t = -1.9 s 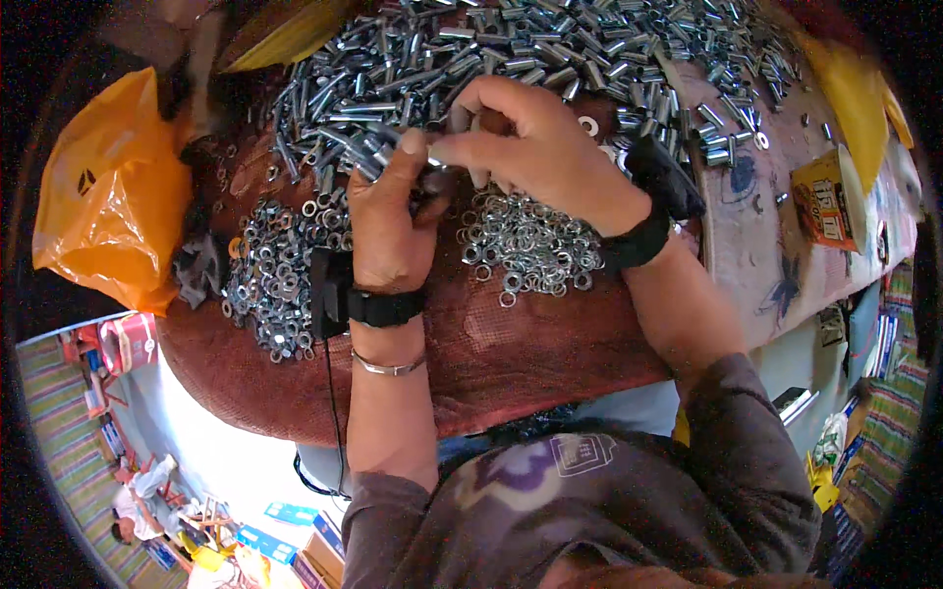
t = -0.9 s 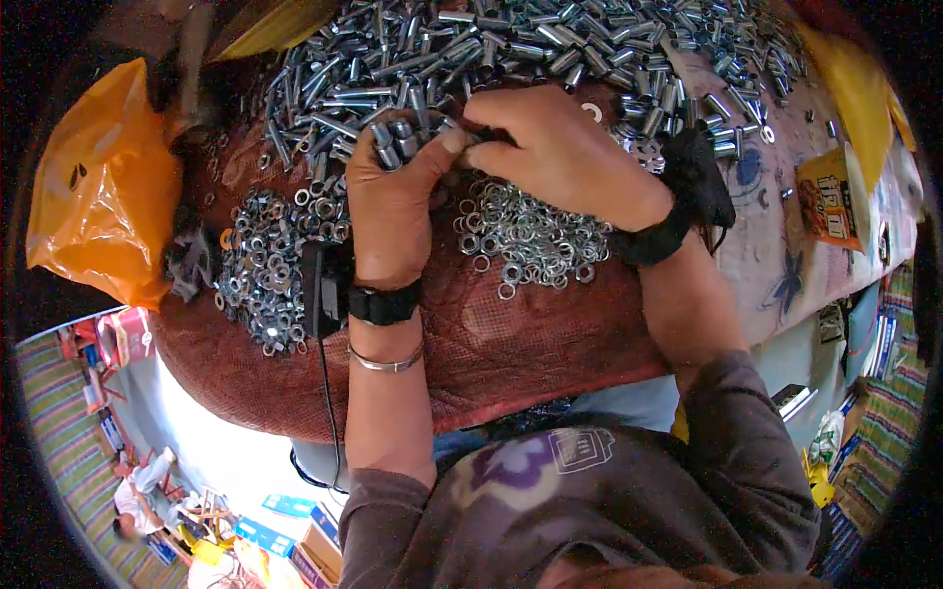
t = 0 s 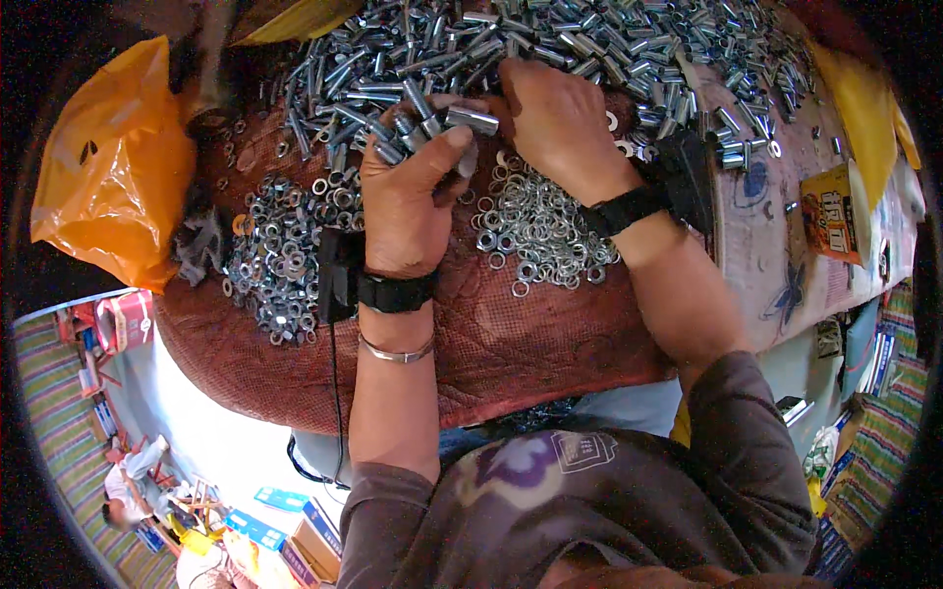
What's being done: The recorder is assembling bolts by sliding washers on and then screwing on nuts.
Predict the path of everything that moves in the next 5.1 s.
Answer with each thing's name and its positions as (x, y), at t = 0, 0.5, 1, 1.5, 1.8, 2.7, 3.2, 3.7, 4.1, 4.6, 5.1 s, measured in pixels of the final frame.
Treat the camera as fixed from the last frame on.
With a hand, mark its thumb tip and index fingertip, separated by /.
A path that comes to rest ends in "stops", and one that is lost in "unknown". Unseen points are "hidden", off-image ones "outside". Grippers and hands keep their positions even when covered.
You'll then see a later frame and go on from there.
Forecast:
bunch of steel sleeve bolts: (410, 130) (413, 128) (415, 129) (442, 265) (470, 389) (526, 429) (490, 424) (510, 429) (529, 427) (525, 444) (508, 429)
steel sleeve tube: (471, 121) (476, 124) (449, 122) (488, 258) (513, 386) hidden hidden hidden hidden hidden hidden
single steel bolt: hidden hidden (540, 79) (576, 229) (557, 386) (561, 444) (549, 433) hidden hidden hidden hidden
left hand: (461, 130)/(447, 107) (472, 132)/(447, 107) (465, 127)/(438, 112) (510, 283)/(466, 237) (523, 401)/(493, 373) (557, 450)/(546, 431) (536, 428)/(526, 412) (541, 428)/(539, 420) (552, 432)/(559, 414) (550, 447)/(551, 438) (529, 434)/(526, 426)
right hand: (493, 103)/(519, 93) (517, 95)/(526, 84) (543, 84)/(546, 69) (627, 191)/(591, 159) (573, 400)/(563, 379) (583, 450)/(580, 430) (564, 436)/(568, 420) (554, 442)/(567, 409) (572, 443)/(542, 403) (594, 446)/(553, 407) (543, 451)/(560, 418)

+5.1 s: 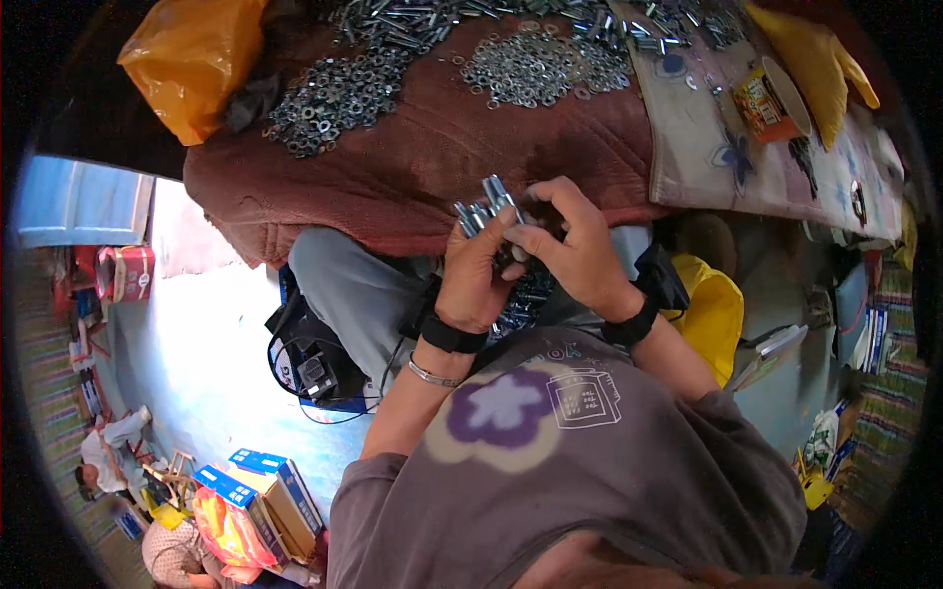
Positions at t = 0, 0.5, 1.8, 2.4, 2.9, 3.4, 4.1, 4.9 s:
bunch of steel sleeve bolts: (485, 209) (480, 236) (397, 237) (392, 236) (386, 234) (415, 220) (388, 158) (420, 166)
left hand: (503, 211)/(501, 212) (510, 240)/(500, 227) (425, 243)/(411, 225) (419, 240)/(410, 226) (411, 234)/(403, 226) (439, 231)/(431, 211) (429, 166)/(411, 157) (450, 172)/(432, 165)
right hand: (518, 231)/(531, 203) (502, 216)/(498, 211) (409, 209)/(407, 208) (397, 211)/(398, 215) (396, 208)/(396, 212) (479, 167)/(476, 156) (523, 121)/(519, 107) (504, 118)/(507, 107)

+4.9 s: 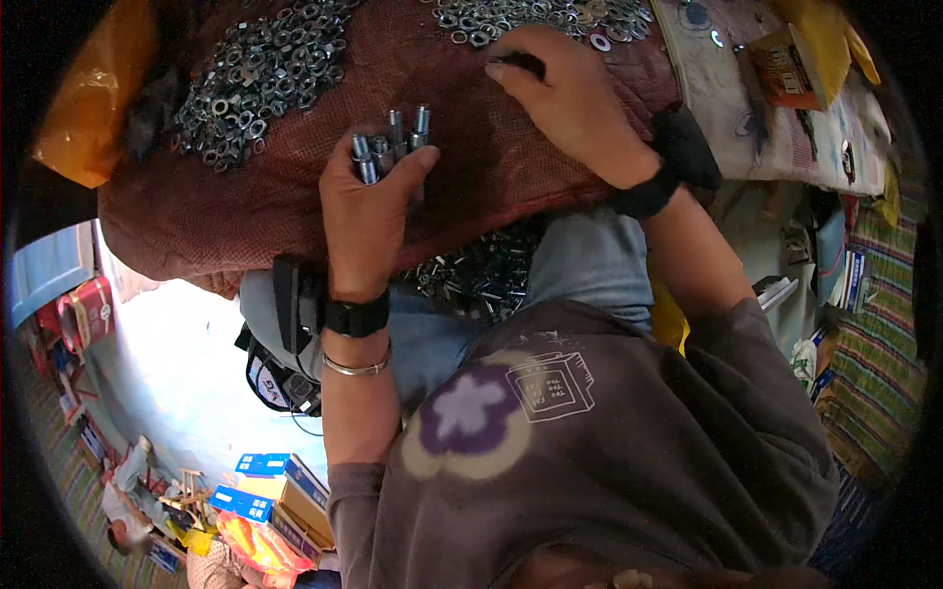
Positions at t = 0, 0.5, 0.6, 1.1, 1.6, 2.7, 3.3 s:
bunch of steel sleeve bolts: (386, 149) (404, 145) (402, 142) (398, 143) (436, 144) stops
flat steel washer: hidden hidden hidden (597, 43) (527, 93) (463, 136) (471, 137)
left hand: (430, 153)/(403, 144) (445, 152)/(415, 143) (449, 151)/(421, 140) (445, 153)/(415, 136) (471, 157)/(445, 141) (469, 162)/(444, 143) (474, 162)/(444, 154)
right hand: (498, 71)/(501, 55) (519, 88)/(525, 70) (524, 79)/(528, 61) (603, 51)/(606, 39) (543, 100)/(544, 77) (529, 75)/(536, 62) (483, 120)/(486, 105)

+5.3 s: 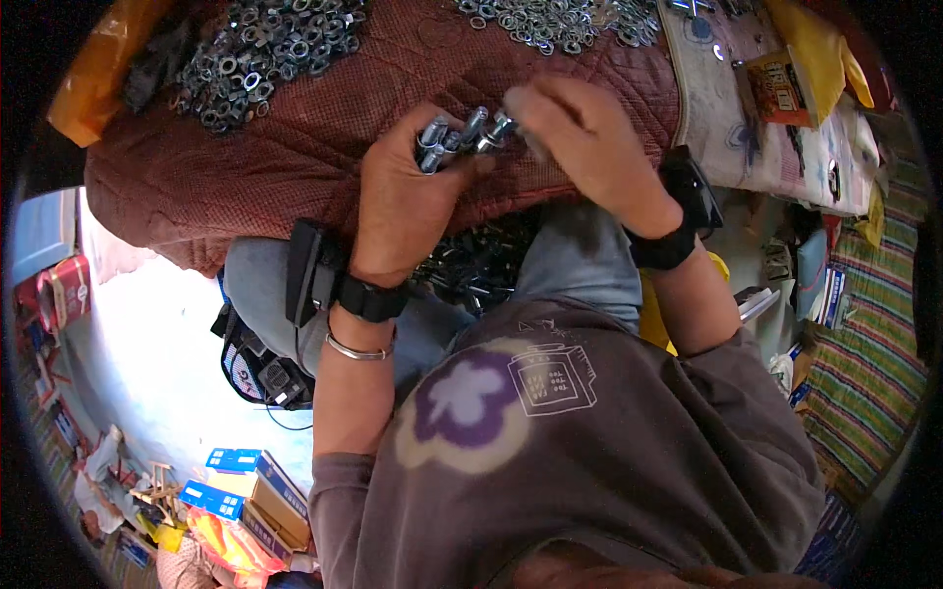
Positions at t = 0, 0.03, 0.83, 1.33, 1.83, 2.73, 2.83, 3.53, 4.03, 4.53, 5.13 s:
bunch of steel sleeve bolts: (454, 138) (453, 137) (433, 172) (444, 144) (455, 145) (464, 150) (464, 148) (454, 139) (451, 141) (437, 130) (441, 134)
flat steel washer: hidden hidden hidden hidden (608, 49) (497, 150) (499, 146) (486, 141) (487, 141) (473, 125) (474, 132)
steel hex nut: hidden hidden hidden hidden hidden hidden hidden hidden hidden (469, 12) (493, 96)
left hand: (487, 161)/(464, 141) (487, 161)/(464, 141) (454, 196)/(431, 180) (482, 168)/(462, 152) (493, 169)/(478, 152) (505, 180)/(493, 163) (508, 175)/(492, 159) (501, 160)/(478, 144) (497, 158)/(478, 148) (487, 142)/(463, 138) (485, 152)/(458, 139)
right hand: (513, 113)/(519, 121) (519, 106)/(520, 120) (608, 119)/(605, 100) (610, 59)/(616, 35) (609, 58)/(612, 44) (501, 159)/(503, 141) (506, 155)/(509, 142) (539, 60)/(551, 46) (505, 142)/(503, 131) (478, 17)/(477, 2) (500, 110)/(498, 91)

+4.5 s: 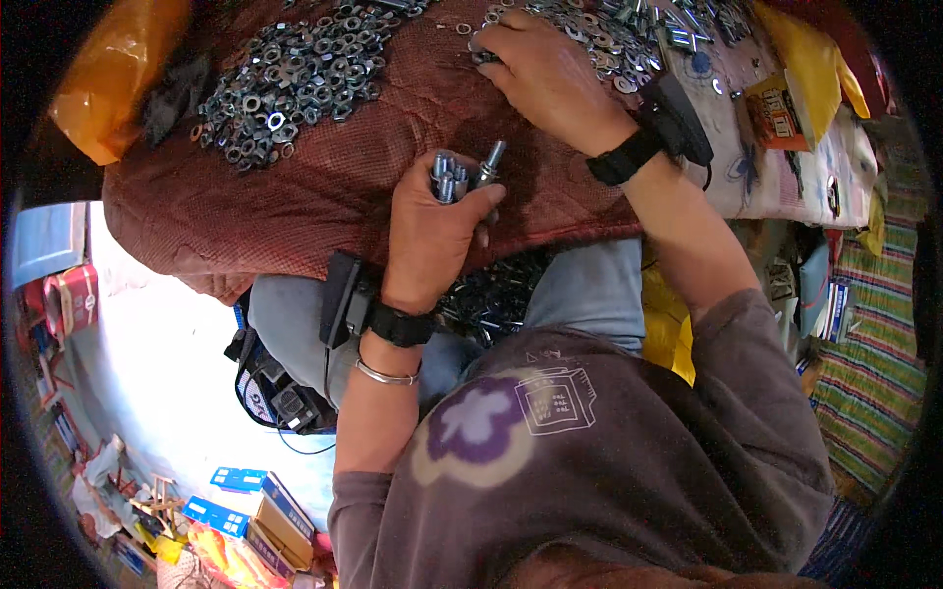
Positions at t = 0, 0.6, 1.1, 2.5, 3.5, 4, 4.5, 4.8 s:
bunch of steel sleeve bolts: (454, 177) (457, 180) (466, 186) (446, 187) (486, 197) (496, 200) (489, 179) (484, 175)
steel hex nut: (482, 56) (506, 145) (506, 170) (496, 167) hidden hidden hidden hidden
left hand: (500, 189)/(478, 184) (498, 197)/(473, 185) (500, 206)/(478, 190) (491, 206)/(471, 193) (521, 219)/(513, 205) (525, 217)/(516, 214) (513, 193)/(509, 189) (511, 185)/(506, 177)
right hand: (490, 61)/(489, 46) (513, 159)/(510, 139) (508, 172)/(515, 152) (599, 223)/(567, 162) (521, 203)/(519, 193) (528, 199)/(529, 191) (570, 112)/(575, 93) (577, 111)/(587, 91)

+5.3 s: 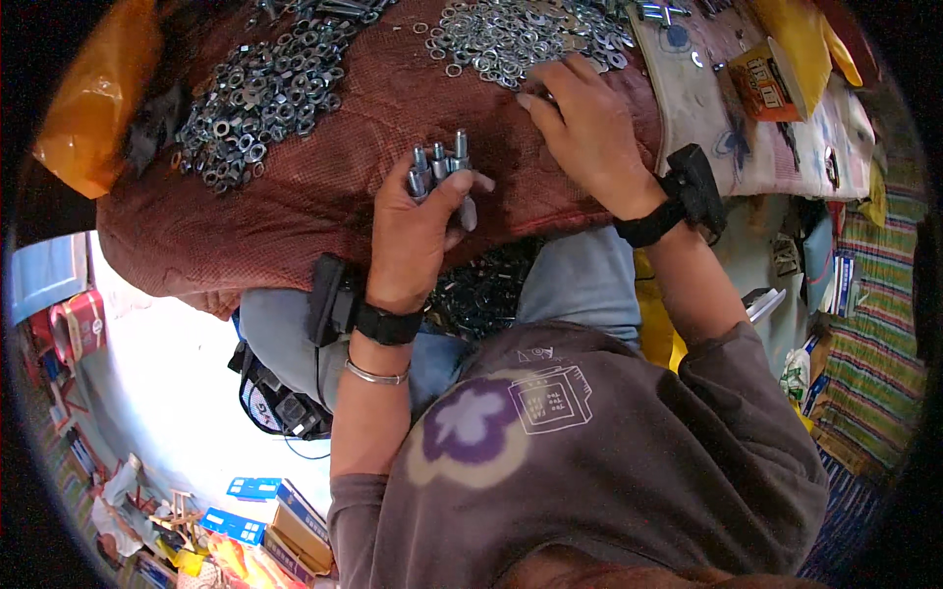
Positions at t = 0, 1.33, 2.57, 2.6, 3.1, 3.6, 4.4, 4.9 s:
bunch of steel sleeve bolts: (438, 165) (430, 169) (440, 172) (437, 171) (436, 167) (422, 165) (451, 185) (447, 175)
flat steel washer: hidden (588, 70) (467, 168) (464, 166) (460, 159) (446, 154) (473, 184) (473, 169)
steel hex nut: hidden (533, 101) (533, 101) (533, 101) (533, 101) (533, 101) (533, 101) (511, 118)
left hand: (466, 174)/(463, 171) (458, 173)/(451, 171) (475, 185)/(466, 185) (472, 183)/(463, 183) (468, 180)/(458, 171) (452, 168)/(444, 169) (479, 196)/(468, 190) (477, 191)/(462, 179)
right hand: (532, 102)/(541, 85) (592, 78)/(598, 64) (514, 153)/(513, 138) (522, 140)/(522, 127) (535, 106)/(543, 87) (472, 75)/(460, 58) (494, 175)/(491, 162) (523, 127)/(520, 108)

